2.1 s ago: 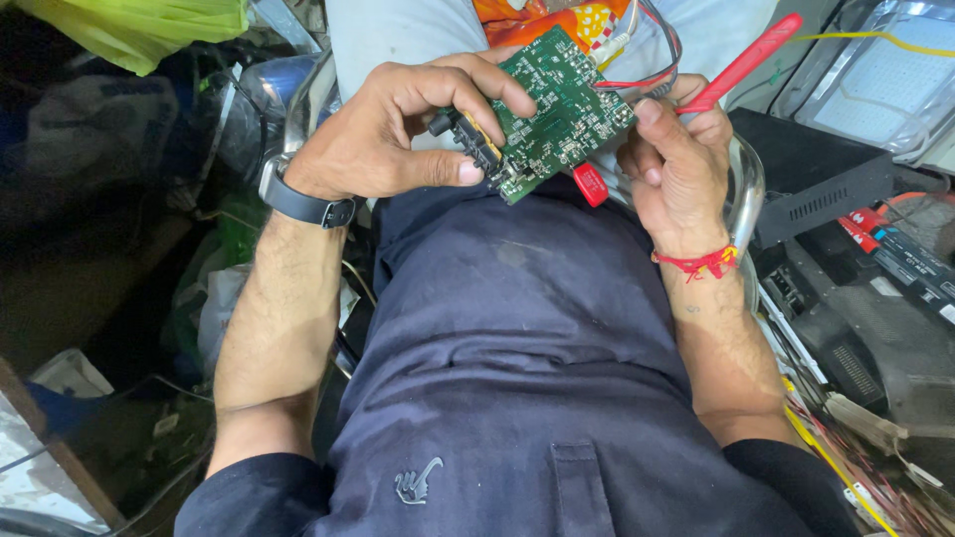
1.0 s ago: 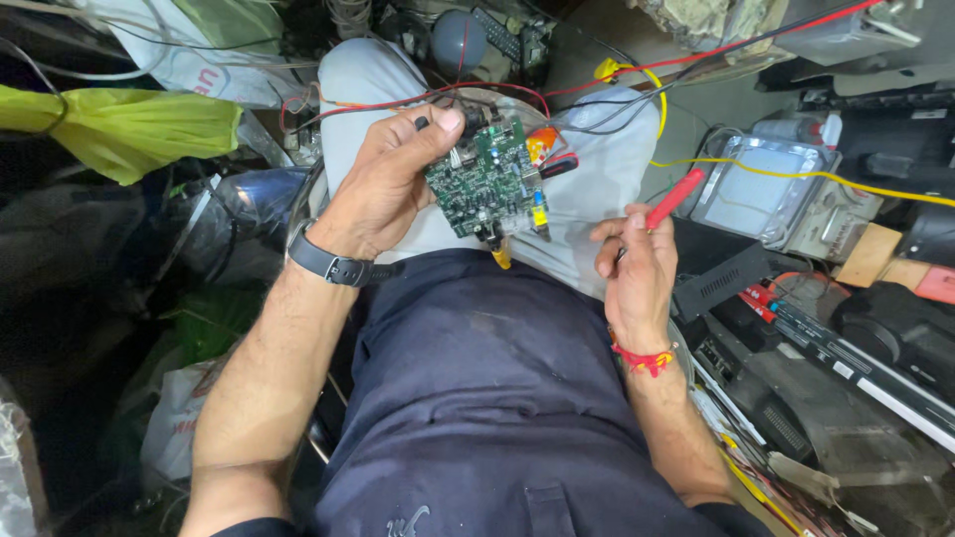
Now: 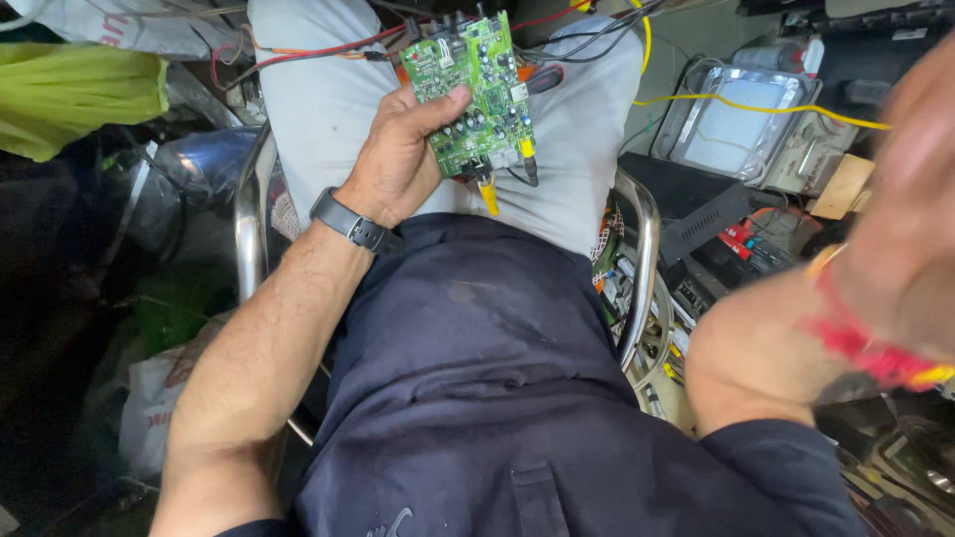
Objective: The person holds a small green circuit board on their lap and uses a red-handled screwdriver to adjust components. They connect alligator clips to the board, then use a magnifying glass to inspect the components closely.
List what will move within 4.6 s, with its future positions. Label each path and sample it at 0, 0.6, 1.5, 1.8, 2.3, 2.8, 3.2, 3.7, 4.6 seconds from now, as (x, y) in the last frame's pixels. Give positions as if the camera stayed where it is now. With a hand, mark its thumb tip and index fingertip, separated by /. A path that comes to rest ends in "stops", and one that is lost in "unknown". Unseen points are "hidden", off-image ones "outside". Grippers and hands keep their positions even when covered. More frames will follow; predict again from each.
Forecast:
green circuit board: (469, 95) (461, 90) (474, 92) (473, 91) (473, 100) (482, 100) (482, 102) (489, 116) (504, 144)
black power cable with plug: (531, 170) (538, 152) (536, 160) (536, 157) hidden hidden hidden hidden hidden
left hand: (461, 92)/(481, 72) (431, 77)/(467, 62) (456, 81)/(491, 61) (455, 80)/(486, 69) (455, 96)/(480, 81) (467, 112)/(485, 86) (473, 121)/(484, 86) (499, 160)/(488, 100) (498, 214)/(498, 107)
right hand: (930, 285)/(823, 313) (817, 471)/(809, 464) (515, 211)/(556, 218) (522, 204)/(551, 211) (498, 222)/(515, 207) (494, 216)/(502, 186) (497, 218)/(508, 188) (489, 204)/(556, 118) (497, 213)/(564, 128)

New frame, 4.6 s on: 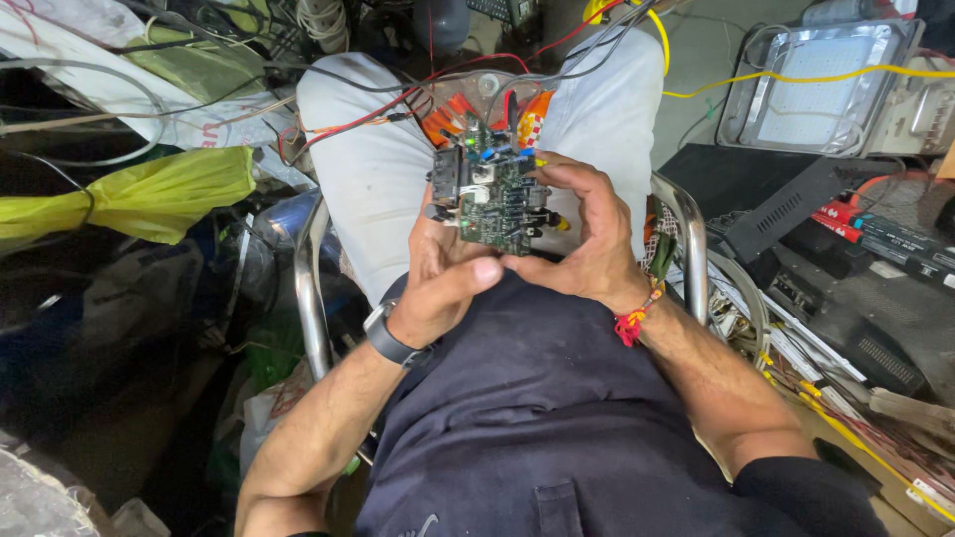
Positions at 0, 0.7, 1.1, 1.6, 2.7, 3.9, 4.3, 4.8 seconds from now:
green circuit board: (494, 194) (516, 269) (512, 271) (512, 272) (506, 245) (462, 205) (470, 216) (481, 235)
black power cable with plug: hidden hidden hidden hidden hidden (553, 180) (561, 189) (574, 210)
left hand: (486, 266)/(479, 164) (463, 222)/(480, 223) (461, 231)/(480, 229) (455, 232)/(474, 228) (297, 314)/(202, 273) (462, 238)/(462, 202) (469, 241)/(479, 210) (477, 255)/(486, 227)
right hand: (508, 254)/(554, 166) (563, 314)/(556, 229) (562, 315)/(552, 232) (561, 316)/(549, 232) (547, 299)/(568, 198) (653, 162)/(657, 162) (607, 190)/(613, 174) (566, 214)/(563, 200)

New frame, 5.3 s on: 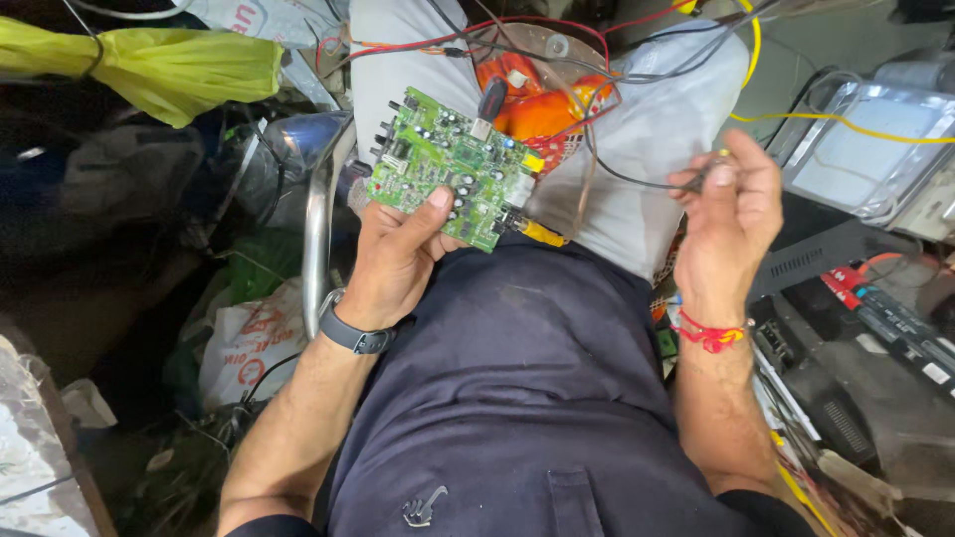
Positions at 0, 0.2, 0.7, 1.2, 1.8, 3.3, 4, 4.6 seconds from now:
green circuit board: (451, 170) (462, 165) (464, 184) (504, 211) (521, 230) (529, 235) (526, 232) (522, 228)
left hand: (440, 192)/(463, 170) (452, 195)/(471, 177) (448, 195)/(481, 206) (506, 241)/(529, 255) (519, 265)/(530, 282) (525, 266)/(551, 275) (523, 266)/(548, 274) (519, 252)/(550, 262)
right hand: (712, 171)/(713, 145) (718, 192)/(719, 168) (657, 188)/(657, 174) (574, 219)/(570, 178) (541, 296)/(542, 182) (587, 252)/(547, 187) (584, 254)/(546, 187) (584, 235)/(587, 146)

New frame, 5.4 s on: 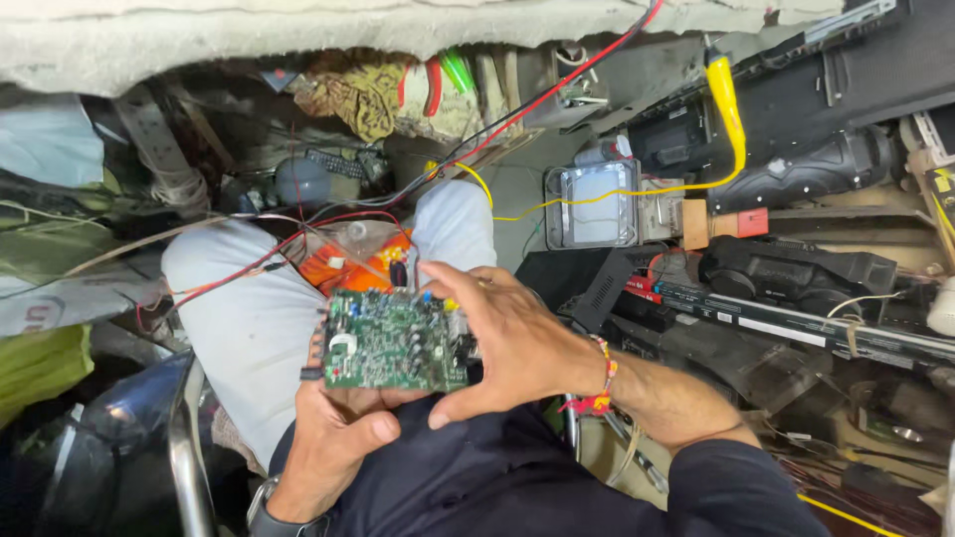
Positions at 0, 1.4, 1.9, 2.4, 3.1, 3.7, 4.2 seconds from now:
green circuit board: (394, 340) (334, 383) (334, 392) (325, 380) (284, 351) (277, 339) (272, 337)
white magnifying glass: hidden hidden hidden hidden (372, 384) (352, 388) (351, 383)
left hand: (392, 420)/(373, 308) (315, 459)/(305, 306) (321, 464)/(306, 317) (325, 448)/(305, 311) (313, 425)/(298, 289) (321, 422)/(290, 284) (320, 419)/(287, 282)

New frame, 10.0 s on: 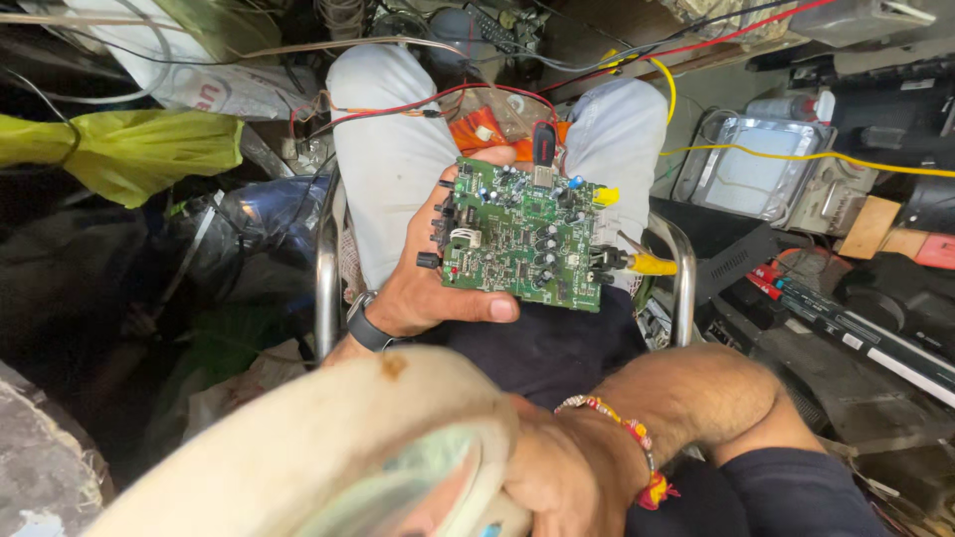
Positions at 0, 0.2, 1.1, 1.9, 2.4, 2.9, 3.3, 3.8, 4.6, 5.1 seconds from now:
green circuit board: (522, 236) (527, 252) (534, 247) (536, 242) (531, 257) (527, 214) (520, 197) (522, 189) (522, 200) (528, 208)
white magnifying glass: (351, 462) (410, 473) outside outside hidden hidden hidden hidden hidden hidden
left hand: (508, 311)/(505, 155) (508, 325)/(512, 172) (517, 323)/(526, 166) (522, 319)/(536, 156) (524, 333)/(530, 172) (500, 257)/(506, 158) (511, 198)/(502, 135) (537, 177)/(459, 119) (529, 189)/(471, 147) (530, 197)/(479, 152)
right hand: (516, 466)/(435, 459) (489, 486)/(414, 505) (832, 495)/(713, 507) outside/(930, 87) unknown

